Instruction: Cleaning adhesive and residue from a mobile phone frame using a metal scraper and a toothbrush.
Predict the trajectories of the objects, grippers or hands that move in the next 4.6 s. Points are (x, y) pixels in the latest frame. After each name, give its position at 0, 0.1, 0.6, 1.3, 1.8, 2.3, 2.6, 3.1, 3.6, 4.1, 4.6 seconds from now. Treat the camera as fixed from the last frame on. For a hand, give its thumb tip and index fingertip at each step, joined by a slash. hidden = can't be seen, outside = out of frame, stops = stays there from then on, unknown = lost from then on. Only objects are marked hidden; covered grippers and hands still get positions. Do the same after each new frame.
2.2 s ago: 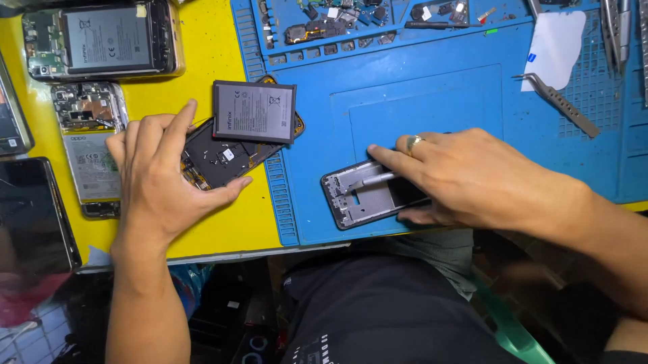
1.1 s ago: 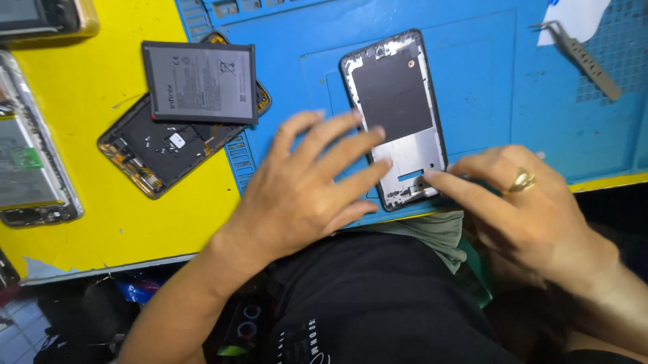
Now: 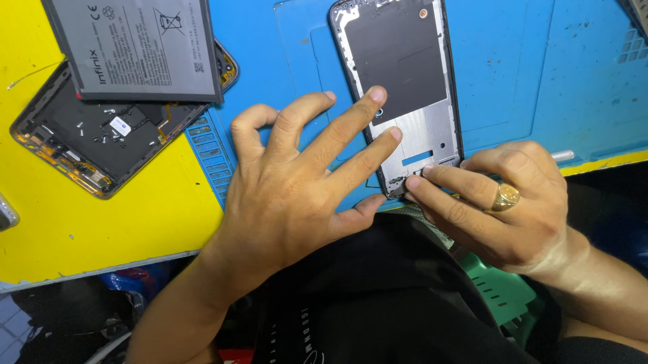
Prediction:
metal scraper knife: (478, 170) (477, 171) (481, 176) (480, 164) (478, 164) (477, 169) (477, 168) (472, 144) (468, 152) (463, 152) (462, 118)
left hand: (380, 186)/(390, 138) (380, 189)/(389, 138) (379, 188)/(392, 137) (390, 190)/(386, 119) (384, 189)/(387, 119) (383, 193)/(386, 120) (383, 192)/(387, 120) (380, 196)/(387, 118) (365, 167)/(373, 116) (371, 173)/(363, 88) (372, 170)/(366, 85)
right hand: (420, 196)/(414, 179) (420, 194)/(414, 178) (421, 191)/(416, 175) (415, 173)/(409, 161) (411, 176)/(409, 164) (416, 181)/(411, 169) (415, 182)/(411, 170) (406, 155)/(405, 143) (408, 162)/(404, 151) (400, 160)/(398, 151) (394, 125)/(395, 118)

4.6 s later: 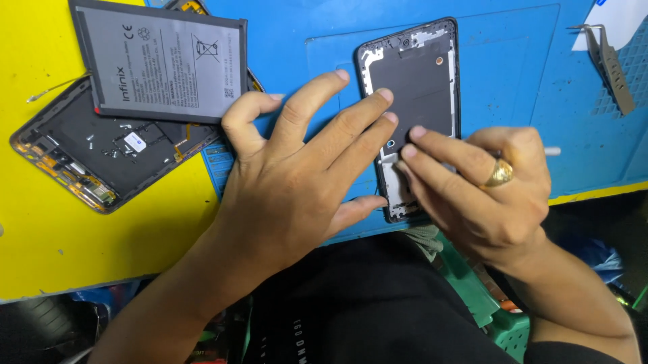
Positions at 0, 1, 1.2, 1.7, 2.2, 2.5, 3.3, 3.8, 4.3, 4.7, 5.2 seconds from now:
metal scraper knife: (470, 156) (471, 136) (470, 141) (469, 111) (469, 109) (468, 107) (473, 62) (465, 83) (453, 66) (453, 72) (458, 86)
left hand: (380, 194)/(386, 119) (402, 218)/(399, 178) (418, 218)/(400, 177) (415, 218)/(400, 178) (414, 211)/(399, 177) (414, 209)/(402, 179) (414, 207)/(394, 197) (415, 205)/(397, 185) stops
right hand: (406, 155)/(408, 149) (401, 144)/(402, 134) (403, 149)/(405, 139) (397, 118)/(401, 108) (397, 119)/(401, 109) (398, 118)/(403, 105) (389, 71)/(394, 54) (409, 95)/(403, 71) (409, 60)/(397, 46) (402, 61)/(395, 56) (393, 82)/(396, 72)

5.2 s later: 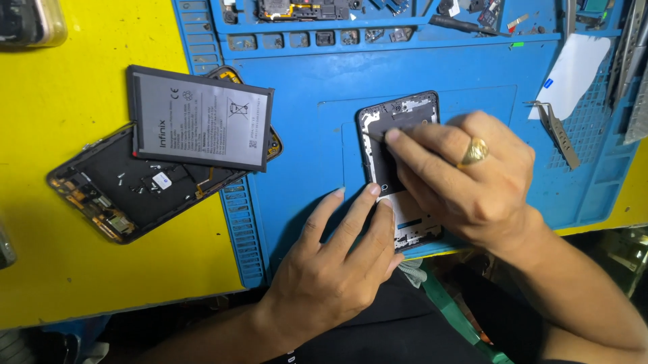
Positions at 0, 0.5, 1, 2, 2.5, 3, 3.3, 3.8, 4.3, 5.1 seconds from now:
black and silver phone frame: (401, 172) (401, 172) (401, 172) (354, 201) (370, 200) (375, 208) (376, 210) (376, 209) (375, 210) (342, 204)
metal scraper knife: (440, 148) (443, 192) (485, 200) (454, 237) (460, 240) (458, 220) (458, 216) (457, 225) (456, 188) (452, 128)
left hand: (406, 239)/(389, 221) (402, 246)/(391, 214) (413, 258)/(396, 239) (401, 211)/(334, 107) (423, 219)/(356, 102) (418, 223)/(359, 110) (419, 227)/(358, 111) (419, 227)/(359, 109) (417, 229)/(358, 111) (372, 246)/(354, 193)
right hand: (389, 140)/(391, 133) (399, 193)/(398, 179) (452, 200)/(449, 188) (424, 255)/(424, 246) (427, 256)/(427, 244) (425, 232)/(426, 222) (424, 230)/(426, 218) (424, 236)/(426, 228) (425, 198)/(430, 189) (477, 151)/(479, 127)

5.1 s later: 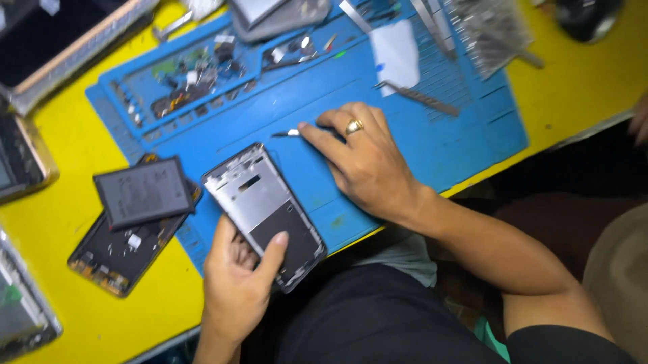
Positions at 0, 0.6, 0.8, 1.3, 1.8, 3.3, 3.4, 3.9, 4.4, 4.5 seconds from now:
black and silver phone frame: (265, 216) (299, 240) (293, 231) (279, 232) (272, 233) (258, 241) (264, 236) (303, 203) (294, 196) (294, 196)
metal scraper knife: (319, 130) (327, 137) (327, 137) (327, 137) (327, 137) (327, 137) (320, 134) (392, 111) (361, 218) (359, 219)
white and blue toothbrush: hidden hidden outside (429, 189) (337, 258) hidden hidden (424, 65) hidden hidden
left hand: (282, 238)/(262, 204) (295, 250)/(296, 205) (302, 247)/(292, 200) (280, 254)/(289, 216) (270, 257)/(285, 230) (206, 265)/(277, 212) (217, 254)/(284, 218) (284, 225)/(271, 186) (297, 256)/(269, 214) (302, 261)/(281, 219)
right hand: (319, 140)/(302, 125) outside outside (451, 186)/(425, 184) (356, 258)/(329, 260) unknown

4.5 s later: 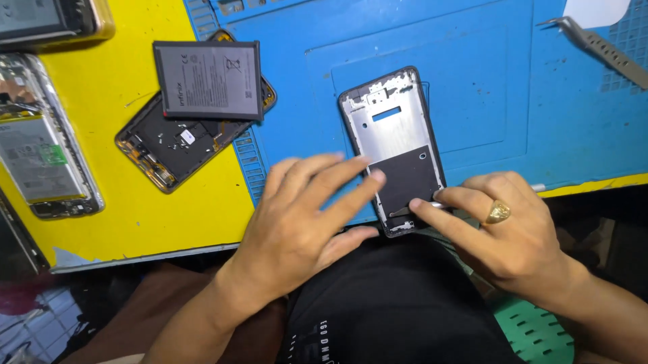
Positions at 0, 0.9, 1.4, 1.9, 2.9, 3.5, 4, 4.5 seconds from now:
metal scraper knife: (466, 200) (461, 212) (462, 216) (463, 220) (463, 213) (462, 210) (459, 197) (472, 199)
left hand: (377, 226)/(376, 174) (393, 225)/(387, 179) (395, 228)/(386, 179) (399, 228)/(388, 179) (398, 227)/(389, 178) (396, 226)/(387, 170) (396, 228)/(388, 167) (437, 238)/(497, 179)
right hand: (440, 219)/(419, 202) (415, 227)/(406, 215) (408, 223)/(405, 212) (411, 227)/(407, 216) (411, 224)/(406, 211) (410, 220)/(404, 208) (405, 215)/(401, 199) (413, 227)/(402, 207)

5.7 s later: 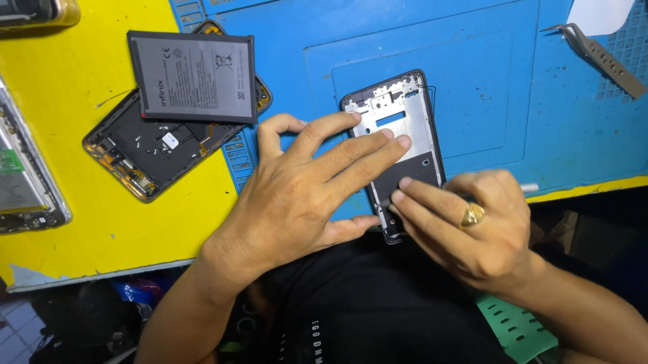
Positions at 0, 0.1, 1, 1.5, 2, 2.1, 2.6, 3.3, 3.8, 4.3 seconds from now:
metal scraper knife: (459, 196) (455, 178) (452, 178) (452, 179) (447, 152) (446, 154) (441, 132) (435, 93) (434, 91) (515, 92)
left hand: (381, 219)/(401, 144) (379, 221)/(401, 137) (381, 222)/(396, 124) (380, 223)/(395, 123) (407, 248)/(390, 206) (404, 237)/(395, 202) (400, 232)/(395, 199) (399, 233)/(395, 197) (401, 235)/(396, 199) (399, 225)/(403, 197)
right hand: (403, 206)/(399, 192) (399, 195)/(397, 180) (398, 194)/(393, 178) (394, 192)/(392, 176) (383, 169)/(382, 154) (382, 171)/(381, 157) (373, 147)/(374, 133) (362, 113)/(368, 99) (359, 105)/(364, 96) (447, 84)/(451, 69)

